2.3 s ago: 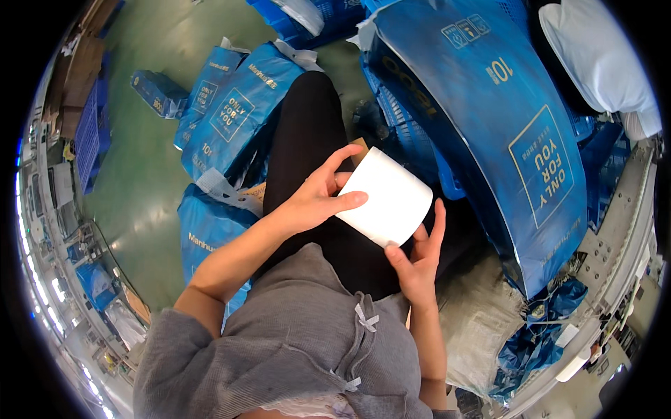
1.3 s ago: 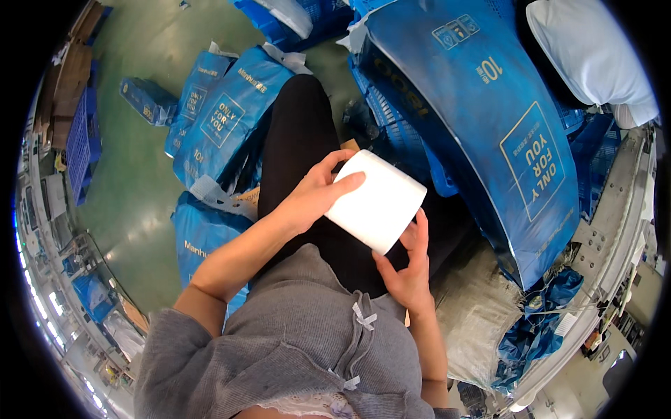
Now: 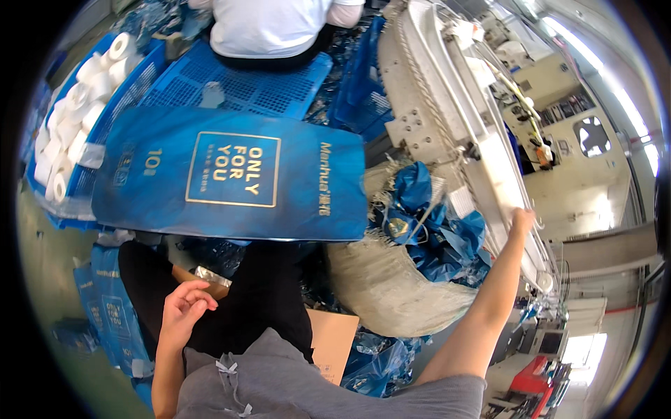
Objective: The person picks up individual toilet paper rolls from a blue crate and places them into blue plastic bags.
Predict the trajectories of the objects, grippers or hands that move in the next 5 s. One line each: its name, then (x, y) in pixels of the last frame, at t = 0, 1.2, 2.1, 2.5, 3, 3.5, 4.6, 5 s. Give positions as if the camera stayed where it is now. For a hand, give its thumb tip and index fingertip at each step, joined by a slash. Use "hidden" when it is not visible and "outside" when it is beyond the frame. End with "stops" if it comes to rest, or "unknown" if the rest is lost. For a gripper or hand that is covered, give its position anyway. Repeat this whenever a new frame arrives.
large blue plastic toilet paper bag: (231, 176) (219, 171) (232, 148) (227, 138) (224, 166) (204, 174) (195, 165) (196, 159)
white toilet paper roll: hidden hidden hidden hidden hidden hidden (278, 218) (295, 204)
left hand: (205, 301)/(206, 285) (161, 178)/(148, 158) (261, 164)/(254, 160) (275, 157)/(269, 150) (246, 186)/(232, 190) (185, 173)/(170, 178) (261, 253)/(254, 252) (247, 252)/(246, 245)
right hand: (517, 203)/(525, 207) (165, 157)/(174, 149) (297, 156)/(292, 126) (291, 127)/(285, 113) (297, 113)/(292, 108) (340, 150)/(339, 134) (305, 149)/(309, 128) (325, 192)/(331, 172)

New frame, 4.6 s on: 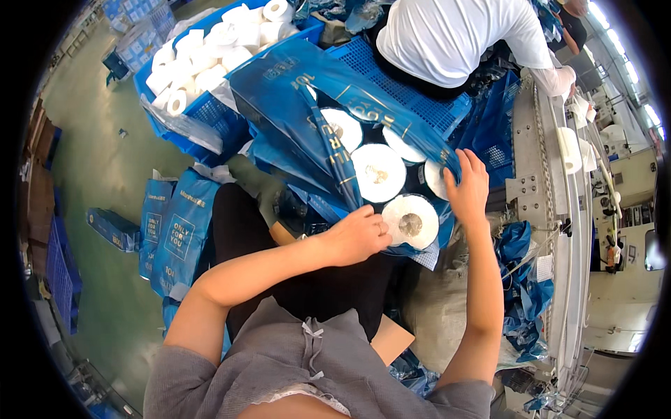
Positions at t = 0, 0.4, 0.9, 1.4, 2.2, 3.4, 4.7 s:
white toilet paper roll: (410, 222) (428, 216) (316, 254) (284, 264) (281, 270) (255, 221) (303, 238)
blue plastic roll wrapper: (410, 224) (414, 216) (318, 254) (285, 263) (254, 272) (344, 248) hidden
left hand: (381, 246)/(377, 243) (370, 240)/(373, 234) (274, 219)/(297, 214) (279, 266)/(272, 237) (236, 263)/(250, 243) (231, 223)/(241, 217) (275, 247)/(291, 259)
right hand: (449, 174)/(458, 157) (456, 216)/(463, 201) (345, 259)/(334, 253) (294, 260)/(301, 237) (306, 253)/(303, 245) (406, 267)/(398, 251) (317, 269)/(322, 250)

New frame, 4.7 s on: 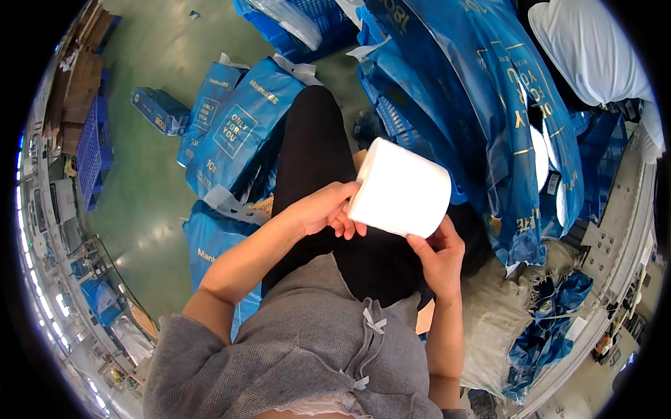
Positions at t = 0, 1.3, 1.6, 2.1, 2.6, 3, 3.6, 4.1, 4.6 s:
white toilet paper roll: (401, 190) (380, 198) (383, 200) (385, 201) (432, 201) (432, 206) (438, 211) (440, 212) (477, 234)
left hand: (362, 186)/(373, 206) (375, 175)/(381, 151) (378, 173)/(384, 148) (370, 183)/(385, 157) (397, 194)/(407, 146) (393, 190)/(409, 163) (387, 200)/(413, 196) (388, 199)/(420, 187) (409, 213)/(421, 158)
right hand: (408, 235)/(419, 213) (400, 236)/(406, 206) (396, 241)/(406, 209) (400, 240)/(405, 214) (412, 245)/(422, 223) (410, 246)/(423, 220) (450, 235)/(433, 220) (431, 246)/(431, 224) (460, 282)/(468, 248)

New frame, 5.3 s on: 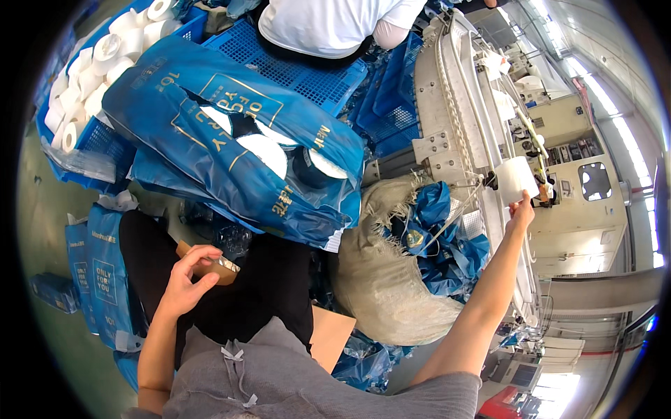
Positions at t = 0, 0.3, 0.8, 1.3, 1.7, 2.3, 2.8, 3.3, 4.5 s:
large blue plastic toilet paper bag: (236, 145) (236, 145) (236, 145) (236, 145) (236, 145) (230, 132) (238, 133) (230, 131) (225, 149)
white toilet paper roll: (516, 180) (510, 189) (506, 219) (428, 408) (428, 408) (428, 408) (428, 408) hidden hidden
white toilet paper roll: (322, 166) (322, 166) (322, 166) (322, 159) (323, 167) (323, 177) (310, 175) (351, 178) (192, 271)
blue plastic roll wrapper: (310, 171) (310, 171) (310, 171) (311, 163) (311, 172) (308, 184) (306, 179) (366, 170) (193, 265)
left hand: (219, 278)/(218, 254) (225, 279)/(224, 259) (227, 267)/(228, 252) (214, 280)/(216, 268) (249, 259)/(251, 227) (269, 215)/(272, 202) (274, 207)/(275, 195) (263, 220)/(273, 204) (186, 275)/(184, 251)
right hand: (526, 189)/(520, 197) (524, 198)/(516, 204) (523, 199)/(530, 194) (329, 172)/(341, 153) (334, 186)/(341, 162) (356, 183)/(359, 167) (307, 205)/(314, 175) (404, 172)/(395, 150) (210, 308)/(199, 303)

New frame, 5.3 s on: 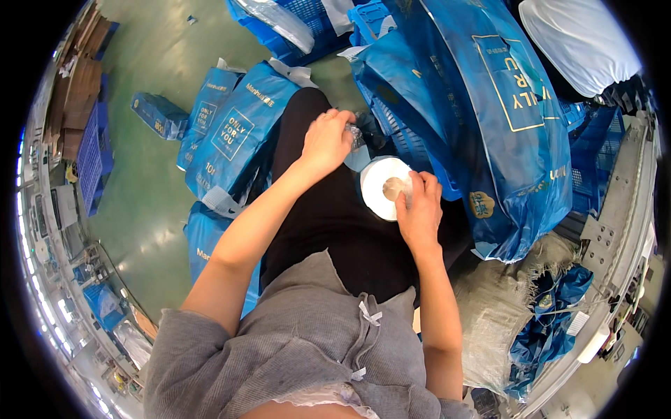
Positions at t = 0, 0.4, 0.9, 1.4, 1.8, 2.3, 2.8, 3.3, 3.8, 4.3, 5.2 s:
white toilet paper roll: (388, 188) (383, 193) (366, 166) (376, 147) (397, 184) (391, 205) (395, 208) (396, 211) (396, 215) (407, 212) (413, 226)
blue plastic roll wrapper: (361, 155) (382, 168) (436, 233) (453, 295) (453, 295) (453, 295) (453, 295) (453, 295) hidden hidden hidden
left hand: (346, 129)/(352, 123) (380, 188)/(376, 151) (339, 155)/(343, 136) (347, 143)/(355, 143) (369, 180)/(377, 191) (377, 193)/(385, 171) (381, 197)/(390, 179) (382, 201)/(388, 181) (377, 204)/(393, 177) (384, 199)/(394, 182) (390, 214)/(408, 185)
right hand: (404, 196)/(414, 174) (408, 183)/(409, 188) (468, 263)/(462, 270) (451, 360)/(452, 363) (449, 256)/(454, 238) (398, 236)/(435, 195) (396, 247)/(437, 203) (398, 245)/(439, 205) (415, 240)/(438, 206) (423, 244)/(453, 202) (440, 250)/(457, 210)

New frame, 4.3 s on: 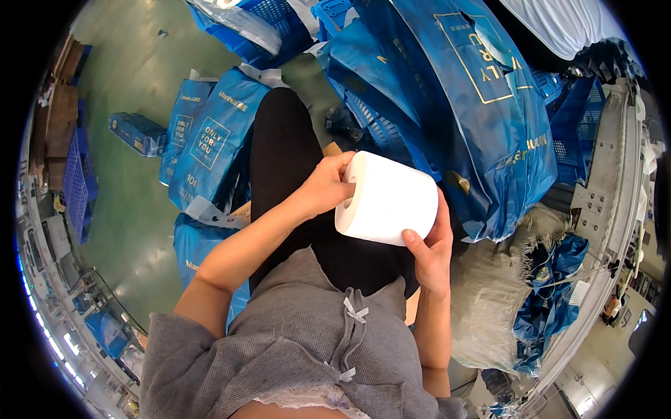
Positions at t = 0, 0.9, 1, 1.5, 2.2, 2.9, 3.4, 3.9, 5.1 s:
large blue plastic toilet paper bag: (463, 92) (463, 92) (463, 92) (463, 92) (463, 92) (463, 85) (478, 110) (479, 114) (463, 114)
white toilet paper roll: (387, 200) (394, 213) (436, 231) (628, 284) (577, 339) (577, 339) (577, 339) (577, 339) hidden
toilet paper roll in blue wrapper: hidden hidden hidden hidden hidden (495, 141) (495, 141) (565, 192) (359, 207)
sealed blue toilet paper pack: (204, 257) (204, 257) (204, 257) (199, 237) (227, 287) (223, 305) stops
left hand: (362, 189)/(370, 171) (369, 203)/(383, 172) (370, 217)/(387, 190) (215, 176)/(213, 178) (262, 249)/(252, 240) (438, 93)/(446, 62) (463, 144)/(486, 111) (469, 177)/(507, 160) (331, 172)/(344, 173)
right hand: (404, 229)/(432, 183) (423, 233)/(436, 191) (479, 258)/(487, 206) (630, 300)/(629, 299) (619, 285)/(625, 280) (496, 199)/(486, 164) (536, 231)/(537, 220) (559, 204)/(559, 194) (382, 214)/(393, 187)

